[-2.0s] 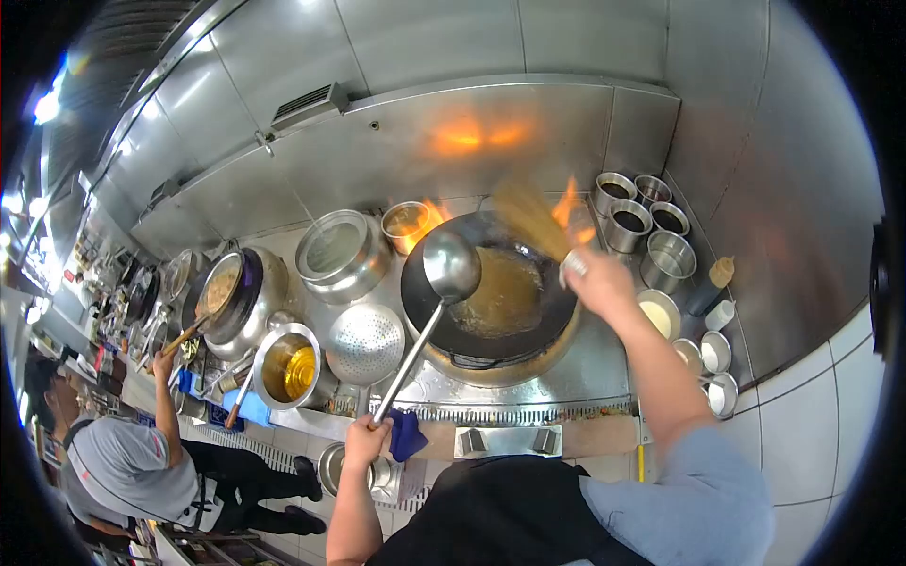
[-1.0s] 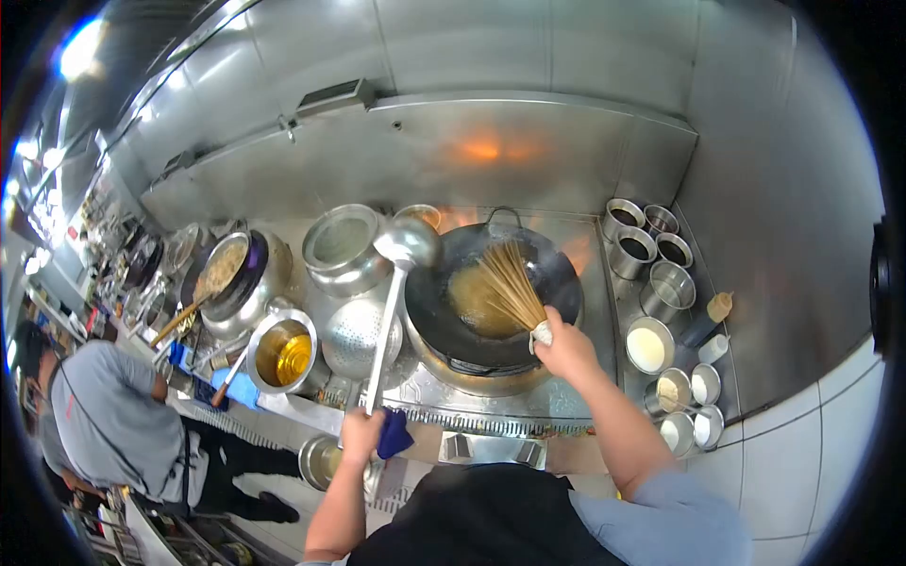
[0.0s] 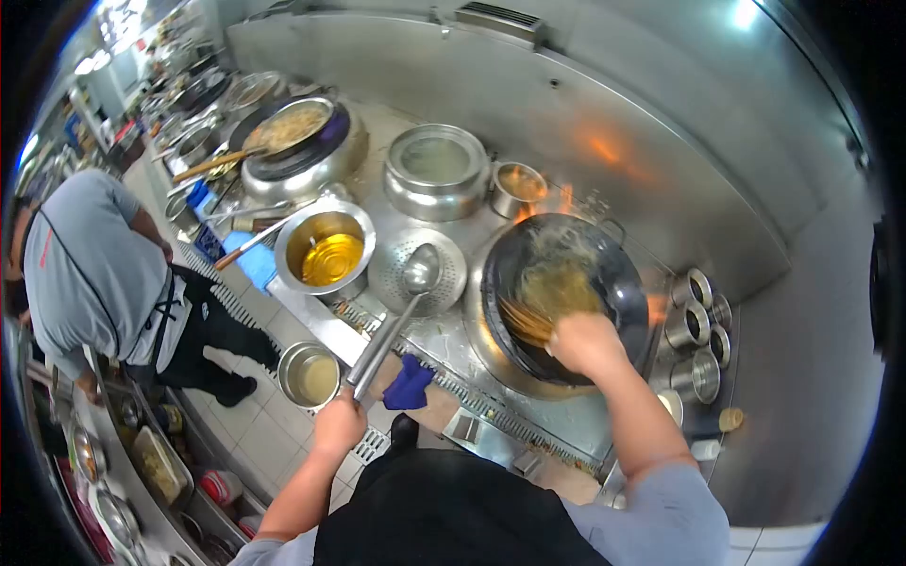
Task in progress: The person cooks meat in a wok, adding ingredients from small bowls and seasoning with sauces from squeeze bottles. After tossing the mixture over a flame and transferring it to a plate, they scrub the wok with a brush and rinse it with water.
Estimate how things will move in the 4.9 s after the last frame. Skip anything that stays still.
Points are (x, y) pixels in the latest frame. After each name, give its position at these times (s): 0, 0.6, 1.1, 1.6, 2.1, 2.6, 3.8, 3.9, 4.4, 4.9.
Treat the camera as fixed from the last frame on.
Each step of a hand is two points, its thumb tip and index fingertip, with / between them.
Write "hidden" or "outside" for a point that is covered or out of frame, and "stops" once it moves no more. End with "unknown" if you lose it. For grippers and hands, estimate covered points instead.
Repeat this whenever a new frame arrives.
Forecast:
bamboo wok brush: (535, 327) (578, 269) (557, 290) (588, 336) (609, 283) (570, 294) (548, 316) (558, 257) (575, 279) (562, 277)
left hand: (356, 405)/(350, 397) (366, 406)/(361, 378) (367, 415)/(354, 385) (360, 417)/(341, 394) (324, 438)/(315, 436) (319, 467)/(307, 464) (331, 469)/(322, 466) (336, 473)/(326, 470) (339, 469)/(330, 465) (319, 426)/(314, 432)
right hand: (552, 325)/(565, 322) (583, 302)/(586, 306) (573, 314)/(575, 317) (602, 355)/(604, 355) (603, 321)/(605, 323) (581, 318)/(582, 320) (572, 321)/(574, 318) (572, 291)/(573, 289) (593, 306)/(594, 306) (575, 303)/(578, 300)

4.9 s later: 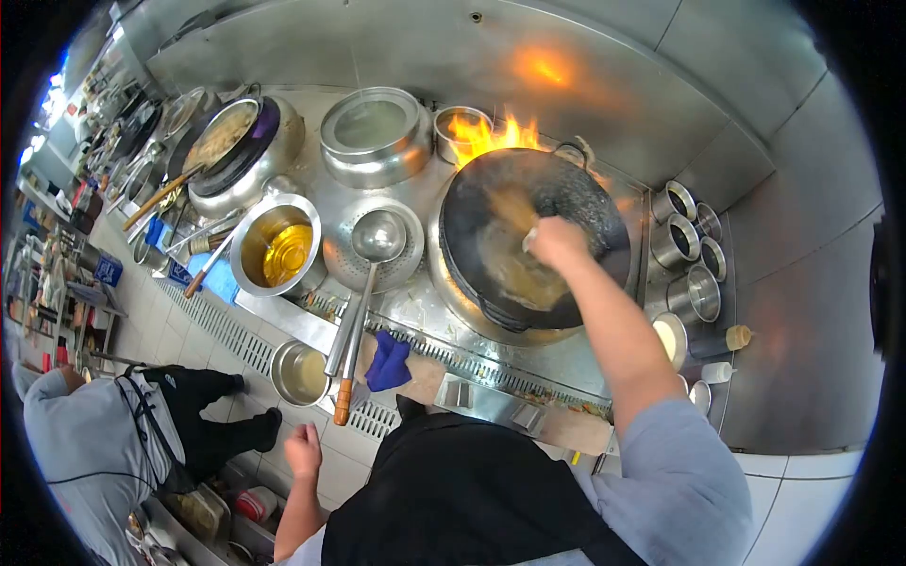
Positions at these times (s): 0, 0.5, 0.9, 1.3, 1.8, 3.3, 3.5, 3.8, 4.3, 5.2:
black wok: (535, 238) (535, 238) (534, 239) (546, 280) (537, 232) (536, 236) (533, 234) (536, 236) (534, 236) (528, 231)
bamboo wok brush: (520, 216) (618, 163) (618, 328) (655, 384) (688, 381) (596, 193) (584, 187) (599, 177) (620, 163) (663, 224)
left hand: (312, 425)/(311, 431) (489, 341)/(492, 315) (530, 339)/(511, 334) (554, 393)/(530, 389) (574, 344)/(539, 346) (549, 350)/(543, 337) (549, 350)/(544, 338) (544, 349)/(546, 334) (551, 344)/(544, 339) (530, 367)/(547, 337)
right hand: (540, 241)/(544, 238) (626, 203)/(632, 202) (642, 357)/(641, 325) (674, 435)/(682, 396) (699, 434)/(709, 395) (594, 201)/(600, 191) (566, 213)/(569, 202) (606, 209)/(606, 190) (601, 206)/(604, 200) (655, 255)/(661, 229)

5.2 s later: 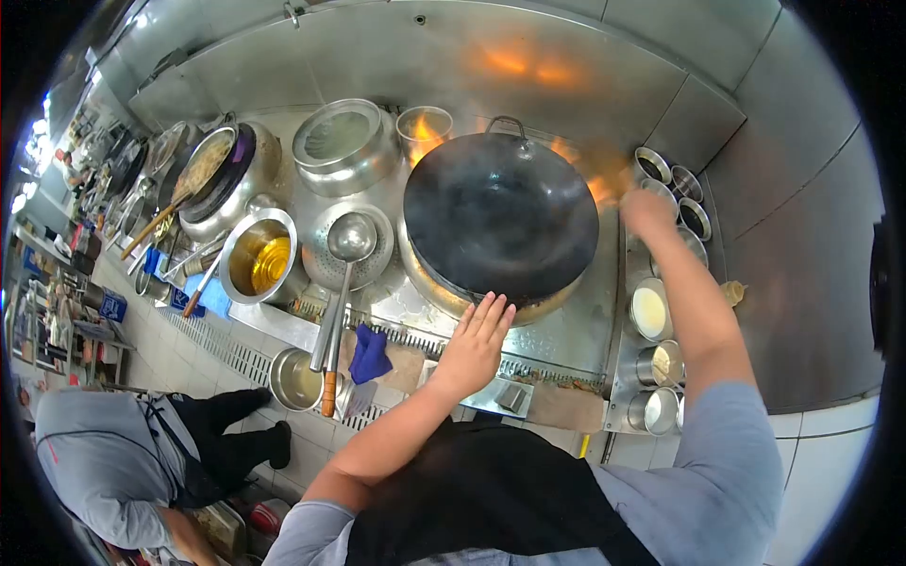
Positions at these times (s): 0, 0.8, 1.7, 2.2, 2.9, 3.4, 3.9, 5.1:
bamboo wok brush: (623, 184) (580, 361) stops
steel mixing bowl: hidden hidden outside outside outside (285, 508) (457, 321) (277, 520)
chopped vegetables and garlic: hidden hidden outside outside outside (290, 496) (449, 312) (495, 241)
left hand: (497, 341)/(508, 308) (472, 399)/(474, 375) (344, 551)/(340, 545) outside outside (301, 515)/(312, 519) (330, 476)/(338, 482) (279, 535)/(283, 530)
right hand: (619, 216)/(623, 190) (498, 430)/(491, 418) (472, 411)/(480, 406) (361, 496)/(355, 483) (320, 532)/(313, 520) (326, 483)/(322, 473) (495, 306)/(485, 277) (280, 507)/(275, 488)

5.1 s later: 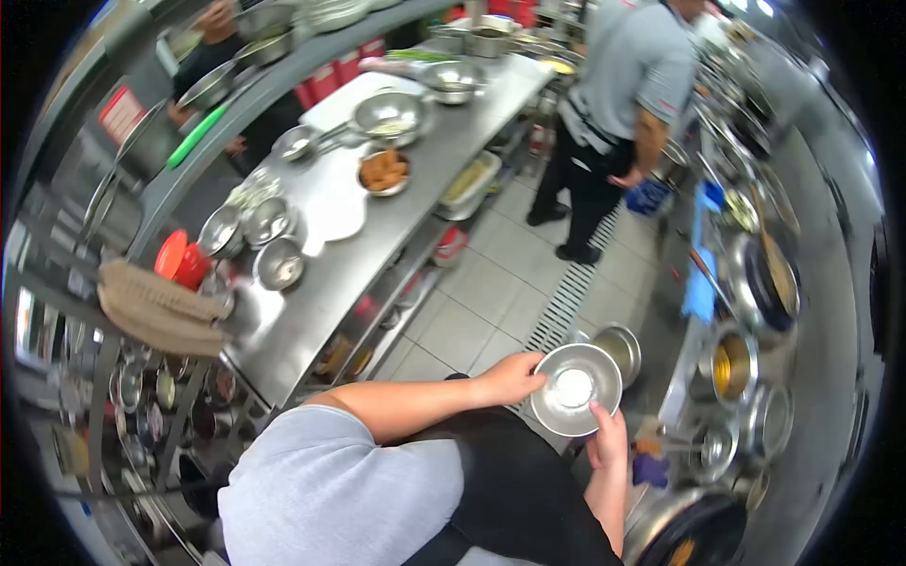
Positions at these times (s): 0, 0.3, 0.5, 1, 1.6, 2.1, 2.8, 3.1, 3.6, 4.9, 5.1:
steel ladle with wooden handle: (687, 449) (687, 449) (687, 449) (687, 449) (687, 449) (694, 464) (690, 564) outside outside outside outside
steel mixing bowl: (575, 389) (374, 268) (279, 265) (285, 264) (285, 264) (285, 264) hidden hidden hidden hidden hidden
small steel bowl: (384, 173) (384, 173) (384, 173) (388, 176) (392, 177) (527, 261) (732, 464) (709, 554) (755, 483) hidden hidden
fried chicken wings: (382, 170) (382, 170) (382, 170) (389, 174) (392, 175) (523, 258) (728, 456) (692, 552) (681, 553) stops
left hand: (547, 375)/(544, 373) (350, 287)/(349, 286) (262, 282)/(265, 290) (378, 194)/(387, 205) (396, 186)/(395, 185) (496, 271)/(501, 273) (724, 444)/(717, 443) (718, 537)/(720, 533) (751, 462)/(749, 460) (539, 508)/(549, 508) (537, 534)/(543, 540)
right hand: (596, 405)/(599, 388) (539, 371)/(552, 344) (520, 376)/(528, 355) (564, 434)/(563, 438) (617, 473)/(598, 466) (673, 477)/(669, 474) outside outside outside outside outside

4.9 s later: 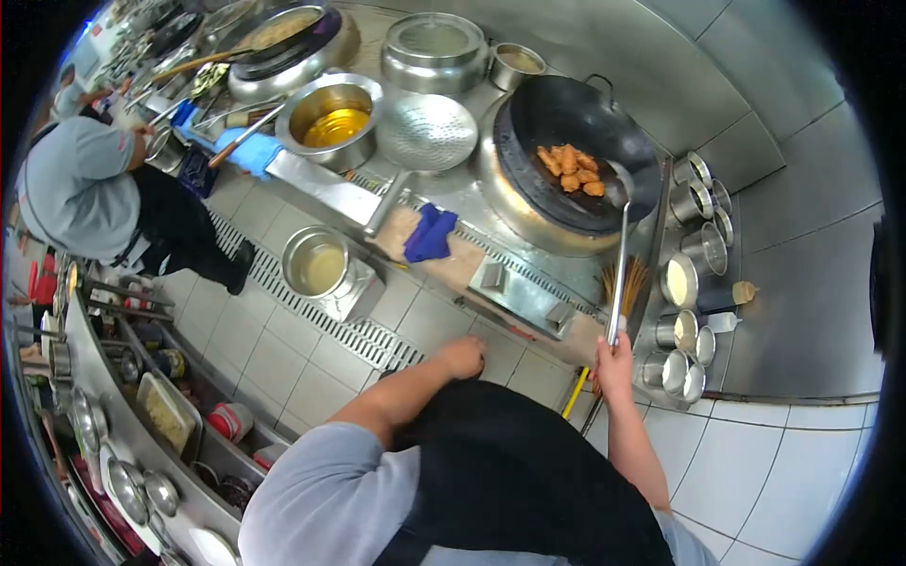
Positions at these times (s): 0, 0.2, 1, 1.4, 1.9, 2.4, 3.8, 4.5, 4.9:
steel ladle with wooden handle: (623, 252) (621, 252) (639, 209) (605, 185) (594, 174) (637, 233) (633, 223) (624, 196) (641, 243)
dark blue cloth: (429, 233) (429, 233) (429, 233) (439, 227) (449, 218) (527, 231) (556, 223) (544, 234) (555, 210)
fried chicken wings: (572, 168) (572, 168) (578, 129) (569, 129) (578, 164) (584, 167) (608, 153) (601, 129) (601, 143)
chopped vegetables and garlic: hidden hidden (588, 154) (581, 142) (572, 124) (597, 146) (565, 164) (565, 162) (565, 143)
left hand: (476, 360)/(480, 344) (514, 350)/(525, 337) (462, 301)/(459, 298) (443, 248)/(429, 229) (436, 197)/(457, 199) (530, 202)/(544, 223) (566, 212)/(566, 217) (556, 225)/(557, 224) (567, 196)/(569, 203)
right hand: (600, 338)/(604, 334) (608, 355)/(611, 350) (640, 283)/(647, 269) (622, 254)/(617, 253) (611, 239)/(611, 232) (621, 315)/(634, 301) (670, 305)/(673, 280) (649, 281)/(657, 254) (683, 339)/(687, 303)

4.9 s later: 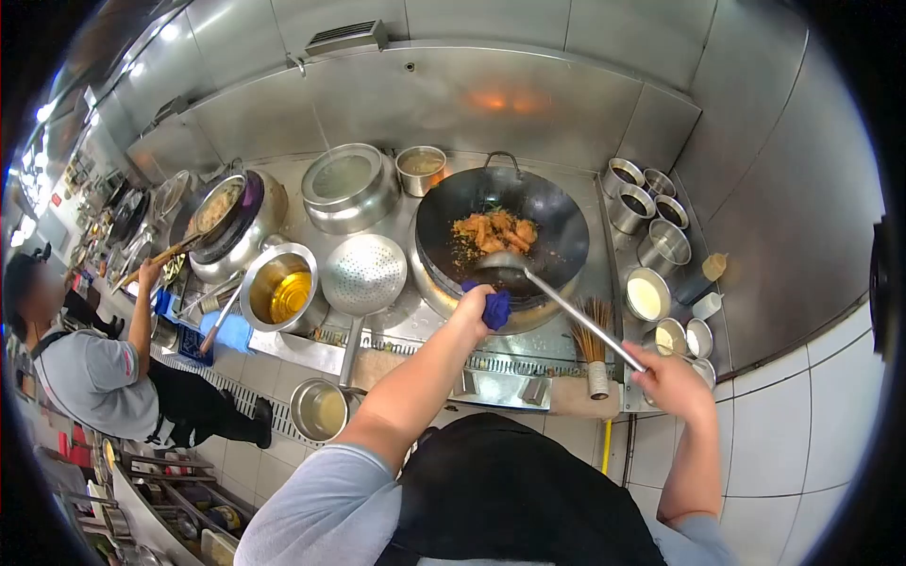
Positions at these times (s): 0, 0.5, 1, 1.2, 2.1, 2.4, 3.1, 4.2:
black wok: (501, 233) (500, 241) (503, 243) (499, 248) (497, 232) (499, 237) (501, 250) (469, 328)
steel ladle with wooden handle: (566, 307) (540, 274) (558, 293) (551, 279) (549, 276) (576, 306) (597, 297) (553, 361)
dark blue cloth: (490, 304) (486, 337) (489, 312) (486, 357) (486, 307) (496, 322) (485, 312) (452, 426)
fried chicken wings: (495, 232) (500, 210) (504, 239) (504, 199) (480, 240) (484, 235) (500, 238) (483, 311)
chopped vegetables and garlic: (466, 248) (475, 261) (468, 260) (477, 269) hidden hidden (466, 260) (436, 336)
left hand: (493, 288)/(498, 293) (489, 323)/(492, 324) (491, 301)/(496, 306) (491, 337)/(493, 332) (481, 288)/(492, 299) (497, 308)/(502, 307) (487, 296)/(491, 300) (450, 411)/(450, 410)
right hand: (636, 378)/(628, 343) (590, 347)/(584, 316) (614, 355)/(606, 324) (605, 359)/(601, 326) (589, 364)/(592, 328) (658, 380)/(656, 338) (621, 395)/(625, 361) (632, 420)/(602, 409)

